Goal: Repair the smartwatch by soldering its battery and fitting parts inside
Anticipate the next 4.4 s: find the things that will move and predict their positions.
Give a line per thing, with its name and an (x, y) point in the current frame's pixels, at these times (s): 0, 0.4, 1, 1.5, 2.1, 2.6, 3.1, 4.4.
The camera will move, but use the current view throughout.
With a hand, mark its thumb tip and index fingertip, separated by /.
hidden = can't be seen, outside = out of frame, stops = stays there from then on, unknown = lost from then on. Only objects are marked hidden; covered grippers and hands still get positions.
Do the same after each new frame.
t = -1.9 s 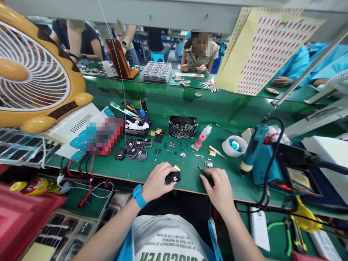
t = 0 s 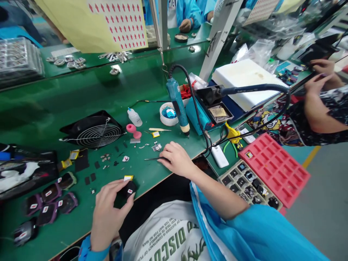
left hand: (131, 191)/(130, 183) (130, 195)/(130, 185) (130, 198)/(130, 187) (130, 199)/(130, 188) (130, 199)/(131, 187) (130, 199)/(130, 187) stops
right hand: (156, 162)/(161, 160) (158, 162)/(160, 162) (156, 165)/(160, 164) (157, 164)/(161, 163) (157, 164)/(160, 164) (158, 164)/(160, 164) (158, 164)/(160, 163) (156, 167)/(156, 166)

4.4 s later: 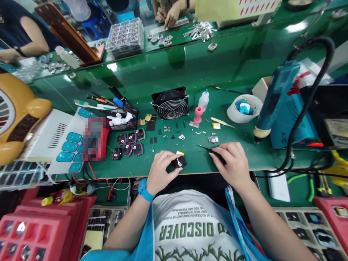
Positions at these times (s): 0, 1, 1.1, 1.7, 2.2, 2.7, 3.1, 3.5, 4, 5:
black tweezers: (215, 152) (216, 153) (216, 153) (216, 153) (216, 153) (216, 153) (215, 153) (211, 152) (210, 163) (199, 167)
left hand: (180, 167)/(182, 156) (179, 166)/(177, 154) (177, 168)/(176, 157) (179, 172)/(181, 164) (178, 174)/(180, 169) (179, 175)/(182, 170) (178, 173)/(180, 171) stops
right hand: (210, 153)/(210, 152) (186, 172)/(180, 169) (186, 172)/(180, 169) (183, 173)/(179, 171) (182, 174)/(176, 172) (182, 176)/(175, 173) (210, 158)/(212, 153) (209, 156)/(213, 159) (193, 163)/(193, 166) (183, 166)/(182, 169)

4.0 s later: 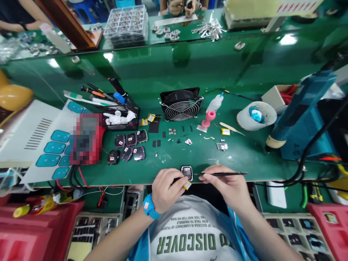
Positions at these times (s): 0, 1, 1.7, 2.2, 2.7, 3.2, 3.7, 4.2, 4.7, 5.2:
black tweezers: (223, 174) (211, 177) (191, 143) (179, 128) (177, 131) (202, 164) (212, 161) (212, 161) (217, 170) (213, 176)
right hand: (206, 174)/(205, 176) (194, 176)/(192, 179) (173, 146)/(178, 145) (162, 129)/(169, 131) (161, 131)/(167, 136) (192, 165)/(193, 169) (196, 164)/(197, 166) (197, 163)/(198, 165) (201, 169)/(198, 170) (201, 177)/(196, 178)

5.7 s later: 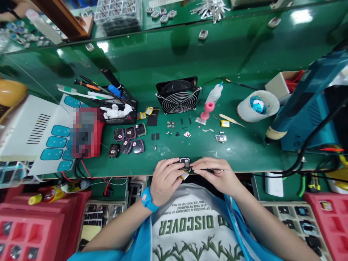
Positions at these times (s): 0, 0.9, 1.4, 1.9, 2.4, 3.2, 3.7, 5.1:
black smartwatch body with yellow battery: (185, 165) (184, 166) (185, 165) (183, 167) (186, 167) (191, 175) (194, 180) (190, 168)
black tweezers: (208, 170) (224, 156) (211, 161) stops
left hand: (182, 173)/(184, 174) (182, 170)/(183, 172) (186, 172)/(184, 170) (180, 170)/(188, 159) (185, 171)/(186, 162) (194, 178)/(191, 167) (195, 184)/(196, 173) (189, 169)/(187, 160)
right hand: (195, 170)/(191, 173) (214, 154)/(220, 166) (187, 174)/(183, 174) (188, 171)/(183, 173) (191, 169)/(186, 171) (199, 175)/(193, 174) (199, 177)/(199, 173) (195, 175)/(195, 175)

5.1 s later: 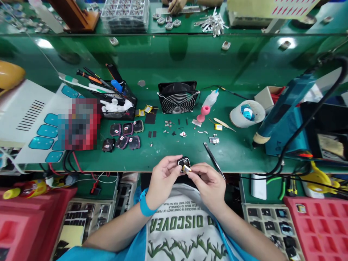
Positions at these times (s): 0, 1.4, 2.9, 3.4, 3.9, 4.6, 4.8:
black smartwatch body with yellow battery: (184, 165) (188, 168) (190, 178) (188, 174) (189, 176) (187, 173) (187, 173)
left hand: (184, 165)/(182, 158) (190, 172)/(188, 162) (195, 180)/(192, 171) (194, 174)/(191, 170) (191, 168)/(192, 167) stops
right hand: (189, 172)/(189, 172) (191, 170)/(194, 176) (191, 177)/(196, 177) (189, 172)/(194, 174) (191, 168)/(194, 170) (189, 174)/(189, 174) (189, 174)/(189, 175)

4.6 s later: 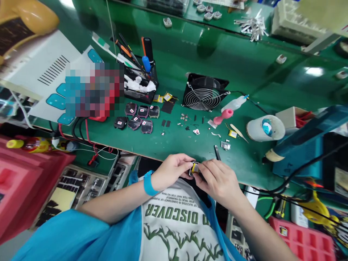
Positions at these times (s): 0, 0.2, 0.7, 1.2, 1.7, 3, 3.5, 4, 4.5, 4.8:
black smartwatch body with yellow battery: (194, 169) (194, 169) (196, 172) (200, 176) (198, 170) (189, 156) (188, 156) (184, 154) (184, 155) (185, 157)
left hand: (200, 166)/(198, 164) (199, 166)/(197, 164) (198, 168)/(200, 165) (203, 173)/(203, 171) (205, 173)/(196, 168) (189, 158)/(191, 156) (188, 157)/(189, 157) (184, 163)/(186, 161) (184, 162)/(187, 160) (189, 164)/(189, 155)
right hand: (196, 170)/(195, 170) (196, 170)/(195, 171) (202, 172)/(203, 170) (202, 178)/(206, 178) (203, 171)/(202, 173) (192, 165)/(189, 165) (192, 165)/(187, 165) (190, 168)/(185, 159) (189, 165)/(184, 160) (192, 166)/(191, 157)

